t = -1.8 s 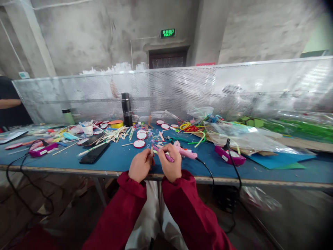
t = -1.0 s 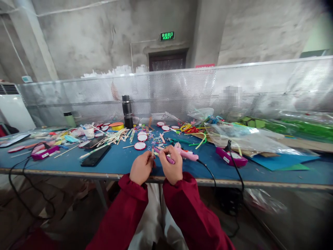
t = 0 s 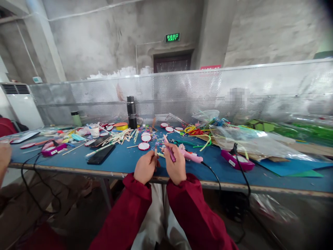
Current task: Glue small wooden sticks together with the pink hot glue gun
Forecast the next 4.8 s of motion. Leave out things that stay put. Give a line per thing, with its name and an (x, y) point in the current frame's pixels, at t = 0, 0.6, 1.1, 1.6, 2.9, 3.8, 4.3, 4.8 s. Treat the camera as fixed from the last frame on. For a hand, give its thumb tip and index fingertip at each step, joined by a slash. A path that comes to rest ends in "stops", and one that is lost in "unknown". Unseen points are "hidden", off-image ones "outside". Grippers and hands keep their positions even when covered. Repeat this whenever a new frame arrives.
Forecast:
purple craft knife: (170, 151) (170, 151) (172, 155) (170, 154) (168, 158) stops
right hand: (165, 149)/(163, 145) (166, 150)/(162, 144) (166, 151)/(162, 148) (166, 152)/(166, 154) (166, 155)/(165, 159) stops

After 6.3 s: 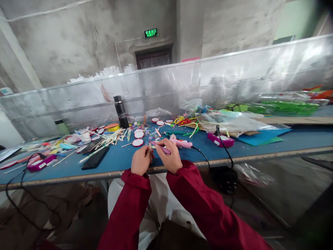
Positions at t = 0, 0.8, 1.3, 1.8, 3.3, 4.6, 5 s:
purple craft knife: (161, 148) (161, 147) (162, 149) (163, 148) (161, 146) (162, 141) (161, 144)
right hand: (157, 145)/(157, 148) (158, 145)/(158, 148) (158, 146)/(159, 150) (159, 145)/(159, 149) (157, 143)/(156, 143) (158, 139)/(157, 139) (158, 142)/(158, 144)

